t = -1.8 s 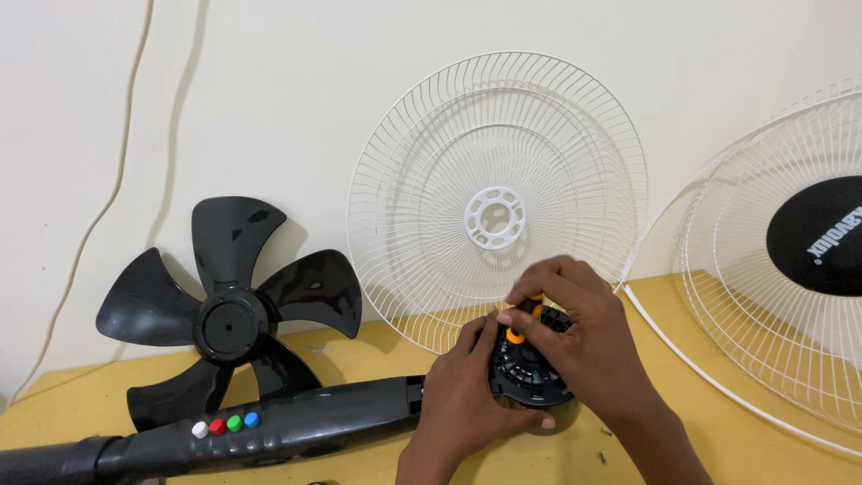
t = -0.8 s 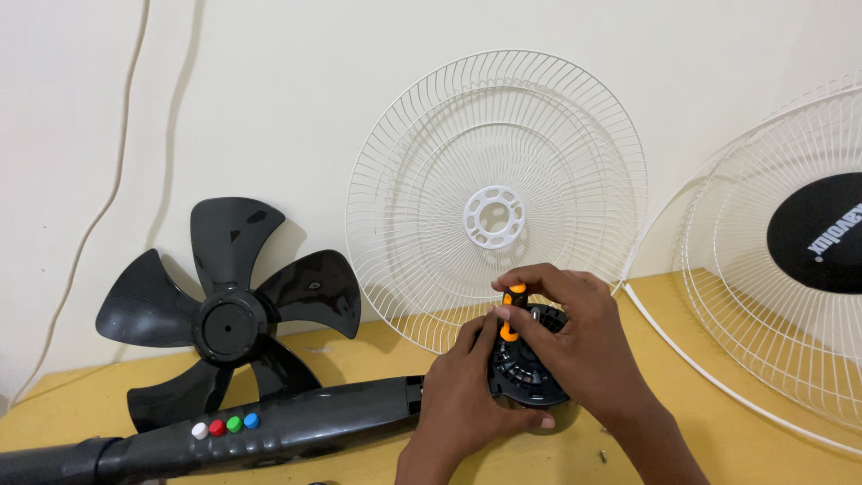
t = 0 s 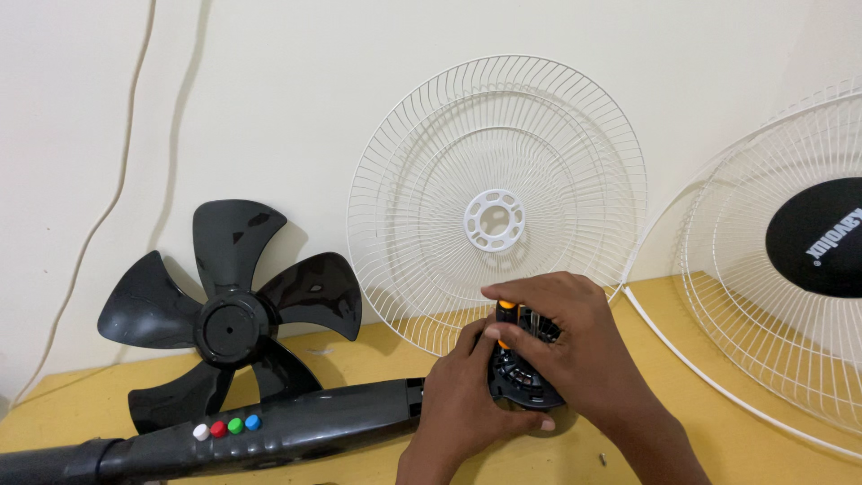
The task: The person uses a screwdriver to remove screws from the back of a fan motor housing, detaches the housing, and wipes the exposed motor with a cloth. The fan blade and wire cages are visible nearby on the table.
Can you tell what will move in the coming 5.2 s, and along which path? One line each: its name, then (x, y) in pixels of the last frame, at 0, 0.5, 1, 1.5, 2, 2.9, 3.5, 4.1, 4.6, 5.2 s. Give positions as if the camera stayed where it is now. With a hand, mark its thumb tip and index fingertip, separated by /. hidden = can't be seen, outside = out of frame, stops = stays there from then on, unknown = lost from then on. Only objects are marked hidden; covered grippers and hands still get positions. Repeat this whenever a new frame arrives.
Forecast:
orange and black screwdriver: (505, 323) (509, 320) (512, 317) (519, 318) (514, 316) (525, 316) (512, 316) (517, 312) stops
right hand: (490, 331)/(486, 291) (491, 326)/(487, 283) (501, 326)/(508, 290) (512, 315)/(513, 293) (507, 317)/(508, 286) (513, 301)/(538, 291) (507, 316)/(508, 284) (521, 311)/(517, 274) (520, 306)/(516, 271) (511, 313)/(515, 281)

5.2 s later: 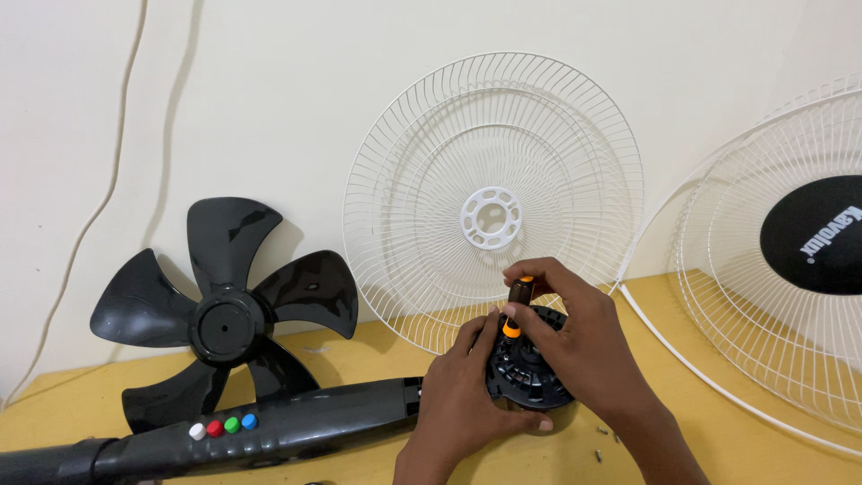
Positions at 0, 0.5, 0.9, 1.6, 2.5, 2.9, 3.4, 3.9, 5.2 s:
orange and black screwdriver: (516, 309) (596, 308) (567, 333) (581, 323) (648, 391) (629, 402) (578, 331) (570, 334) (564, 346)
black fan motor with stand: (531, 365) (537, 364) (533, 366) (542, 365) (552, 368) (545, 389) (524, 357) (518, 359) (510, 363)
left hand: (551, 436)/(493, 314) (526, 425)/(475, 304) (513, 425)/(475, 347) (526, 422)/(489, 327) (518, 420)/(504, 358) (531, 429)/(534, 394) (462, 384)/(472, 316) (462, 397)/(467, 312) (502, 433)/(496, 356)
right hand: (508, 311)/(512, 280) (540, 315)/(547, 289) (529, 371)/(528, 316) (566, 279)/(546, 299) (582, 301)/(611, 373) (555, 348)/(586, 388) (551, 380)/(561, 317) (540, 378)/(539, 326) (527, 362)/(547, 337)

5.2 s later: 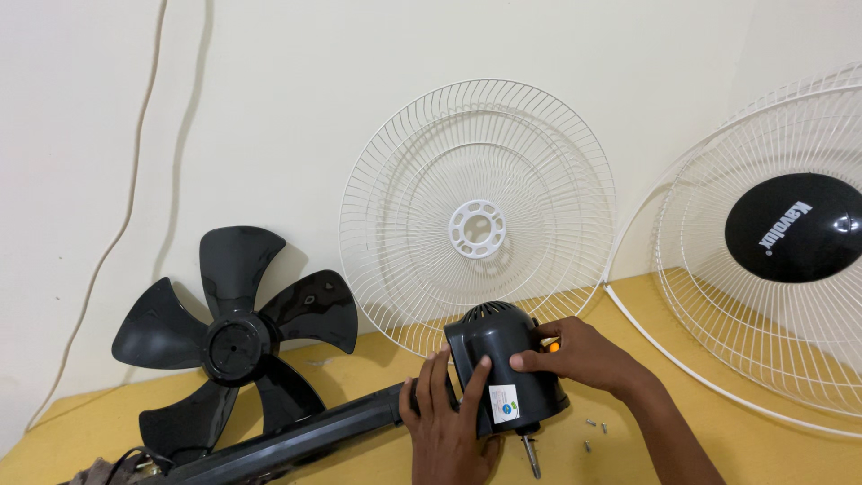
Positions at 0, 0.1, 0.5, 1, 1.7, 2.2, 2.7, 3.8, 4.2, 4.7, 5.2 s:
black fan motor with stand: (502, 368) (501, 367) (497, 367) (498, 366) (501, 366) (501, 366) (499, 367) (499, 358) (508, 372) (521, 400) (539, 413)
left hand: (498, 437)/(487, 362) (502, 430)/(498, 392) (513, 427)/(507, 429) (501, 434)/(492, 403) (520, 444)/(529, 454) (497, 428)/(506, 434) (499, 431)/(505, 434) (510, 391)/(500, 395) (417, 429)/(415, 375) (428, 438)/(423, 398) (429, 442)/(422, 401)
right hand: (518, 365)/(537, 339) (515, 362)/(541, 335) (509, 356)/(537, 342) (510, 355)/(540, 342) (511, 355)/(539, 345) (513, 356)/(539, 346) (509, 357)/(541, 345) (511, 351)/(538, 345) (513, 336)/(544, 372) (531, 366)/(543, 346) (556, 387)/(539, 352)

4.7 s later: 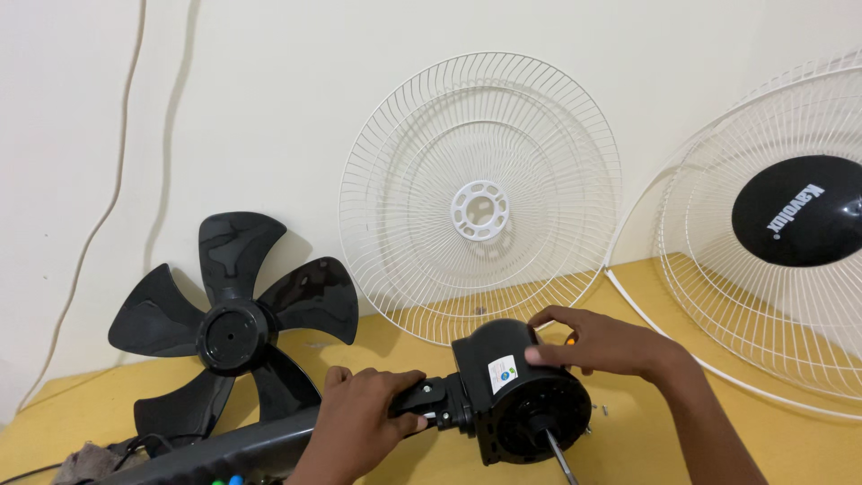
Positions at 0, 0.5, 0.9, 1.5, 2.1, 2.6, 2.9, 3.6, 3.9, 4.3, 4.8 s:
orange and black screwdriver: (571, 341) hidden hidden hidden (484, 457) hidden hidden hidden hidden (424, 466) (424, 466)
black fan motor with stand: (520, 391) (538, 405) (531, 393) (525, 376) (531, 367) (537, 384) (576, 433) (553, 433) (523, 397) (495, 380) (447, 381)
left hand: (424, 429)/(420, 388) (424, 434)/(418, 391) (422, 403)/(422, 396) (457, 457)/(430, 391) (442, 460)/(432, 392) (428, 468)/(420, 403) outside/(434, 460) outside/(436, 460) (426, 458)/(416, 405) (398, 440)/(378, 392) (345, 446)/(328, 406)
right hand: (530, 356)/(543, 336) (556, 378)/(538, 342) (529, 336)/(561, 368) (529, 313)/(553, 369) (501, 463)/(478, 445) outside (582, 433)/(572, 399) (537, 447)/(531, 388) (480, 379)/(494, 333) (452, 361)/(468, 319) (399, 358)/(422, 323)

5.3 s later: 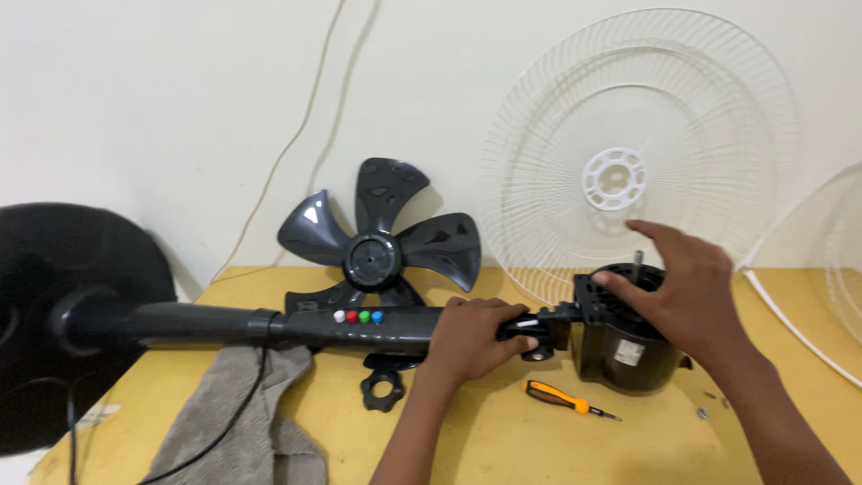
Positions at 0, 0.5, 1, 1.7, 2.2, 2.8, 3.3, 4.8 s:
black fan motor with stand: (628, 333) (667, 337) (670, 338) (698, 336) (686, 326) (688, 330) (686, 332) (641, 293)
grey cloth: (242, 420) (242, 420) (231, 355) outside (818, 335) (793, 333) (789, 316) (744, 311)
left hand: (533, 347)/(518, 316) (594, 345)/(587, 314) (618, 348)/(606, 318) (599, 346)/(596, 284) (701, 365)/(633, 261) (706, 367)/(645, 268) (706, 373)/(638, 270) (686, 350)/(633, 264)
right hand: (594, 277)/(627, 224) outside/(320, 426) (334, 272)/(319, 267) outside (781, 318)/(764, 265) (743, 277)/(722, 230) (733, 273)/(729, 241) (720, 345)/(676, 321)

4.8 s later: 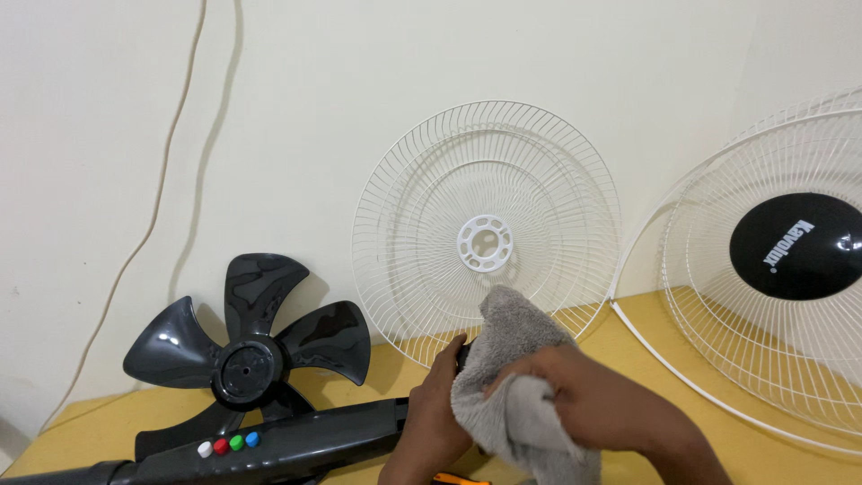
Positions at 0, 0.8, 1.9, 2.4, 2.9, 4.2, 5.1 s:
black fan motor with stand: (467, 361) (516, 376) (522, 401) (515, 393) (511, 384) (513, 385) (512, 392)
grey cloth: (519, 384) (622, 309) (477, 372) (458, 365) (401, 352) (458, 309) (507, 321)
left hand: (506, 409)/(458, 333) (562, 422)/(472, 288) (494, 334)/(505, 299) (480, 323)/(482, 285) (388, 304)/(387, 281) (468, 271)/(480, 250) (484, 437)/(430, 317)
right hand: (521, 405)/(489, 389) (635, 268)/(638, 239) (535, 389)/(531, 329) (536, 387)/(529, 328) (532, 381)/(534, 327) (543, 401)/(532, 324) (563, 330)/(554, 299)

